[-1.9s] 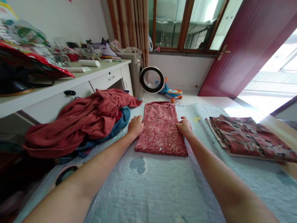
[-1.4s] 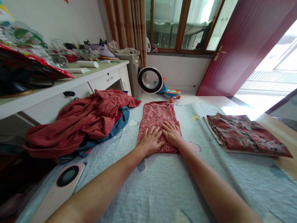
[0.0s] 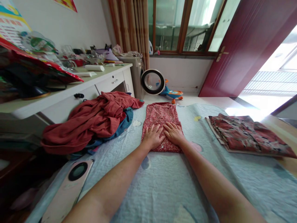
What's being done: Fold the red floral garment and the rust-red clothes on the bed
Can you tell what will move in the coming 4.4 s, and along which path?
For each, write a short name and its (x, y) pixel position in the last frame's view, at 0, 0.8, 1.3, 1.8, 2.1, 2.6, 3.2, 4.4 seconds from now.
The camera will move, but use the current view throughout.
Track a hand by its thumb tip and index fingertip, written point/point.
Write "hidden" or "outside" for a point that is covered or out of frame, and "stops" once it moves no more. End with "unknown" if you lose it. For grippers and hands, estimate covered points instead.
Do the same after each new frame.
right hand: (164, 131)/(163, 125) (164, 131)/(163, 125) (164, 131)/(164, 124) (164, 131)/(165, 122) (165, 126)/(164, 122) (163, 127)/(161, 122) (167, 126)/(165, 119) (181, 151)/(177, 144)

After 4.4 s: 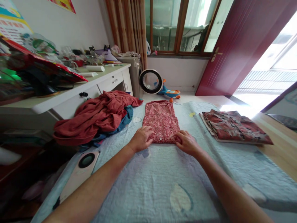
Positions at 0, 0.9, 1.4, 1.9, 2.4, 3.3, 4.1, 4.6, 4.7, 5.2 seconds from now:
left hand: (151, 139)/(155, 134) (144, 139)/(148, 137) stops

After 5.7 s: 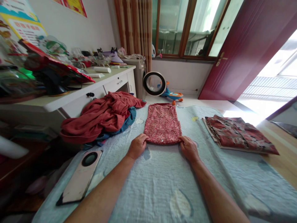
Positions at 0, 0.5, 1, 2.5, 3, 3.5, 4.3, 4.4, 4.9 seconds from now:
red floral garment: (163, 125) (163, 125) (163, 125) (163, 124) (163, 124) (163, 116) (164, 110) (164, 109) (163, 112)
left hand: (144, 142)/(150, 139) (144, 142)/(150, 139) (144, 142)/(150, 139) (145, 141)/(150, 139) (145, 139)/(151, 137) (147, 123)/(151, 122) (151, 103)/(153, 104) (151, 101)/(153, 101) (152, 102)/(152, 102)
right hand: (182, 142)/(178, 139) (182, 142)/(178, 139) (182, 142)/(177, 139) (183, 142)/(178, 138) (184, 143)/(179, 136) (182, 127)/(180, 125) (182, 109)/(181, 108) (180, 106)/(180, 105) (174, 106)/(173, 106)

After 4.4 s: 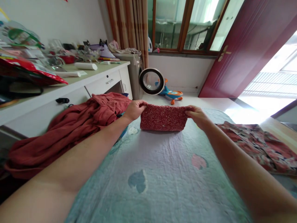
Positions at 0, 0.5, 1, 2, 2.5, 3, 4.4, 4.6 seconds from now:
red floral garment: (163, 118) (162, 117) (161, 119) (161, 116) (161, 117) (164, 116) (161, 184) (161, 184)
left hand: (147, 106)/(149, 106) (148, 106)/(149, 105) (147, 114)/(150, 112) (153, 112)/(150, 108) (152, 115)/(151, 113) (150, 111)/(151, 105) (157, 189)/(158, 171) (162, 193)/(160, 173)
right hand: (184, 113)/(183, 111) (175, 110)/(174, 109) (175, 114)/(173, 111) (169, 114)/(171, 110) (172, 115)/(172, 114) (178, 112)/(176, 110) (171, 172)/(171, 157) (163, 174)/(164, 159)

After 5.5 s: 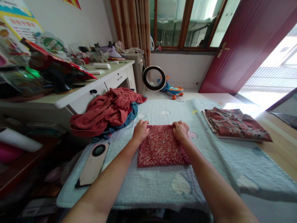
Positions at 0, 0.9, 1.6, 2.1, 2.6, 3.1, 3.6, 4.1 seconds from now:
red floral garment: (162, 146) (162, 146) (162, 146) (162, 146) (164, 146) (165, 145) (170, 116) (165, 145)
left hand: (148, 128)/(149, 124) (162, 139)/(162, 131) (160, 143)/(158, 134) (145, 136)/(140, 128) (149, 137)/(148, 133) (151, 134)/(150, 127) (153, 119)/(154, 115) (140, 158)/(148, 158)
right hand: (175, 127)/(173, 124) (162, 134)/(163, 128) (168, 141)/(169, 133) (179, 136)/(182, 131) (177, 136)/(178, 137) (180, 135)/(178, 130) (187, 122)/(184, 116) (187, 158)/(181, 150)

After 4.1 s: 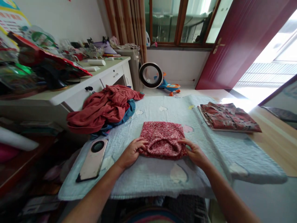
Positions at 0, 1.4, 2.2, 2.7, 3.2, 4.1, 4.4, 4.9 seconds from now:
left hand: (138, 152)/(146, 152) (159, 146)/(160, 138) (172, 141)/(169, 130) (173, 143)/(170, 132) (172, 140)/(168, 128) (161, 137)/(159, 129) (159, 137)/(158, 129) (146, 134)/(145, 128)
right hand: (184, 150)/(178, 143) (166, 150)/(166, 140) (185, 129)/(183, 128) (182, 127)/(182, 124) (175, 133)/(173, 128) (169, 135)/(167, 128) (167, 138)/(165, 131) (170, 132)/(168, 127)

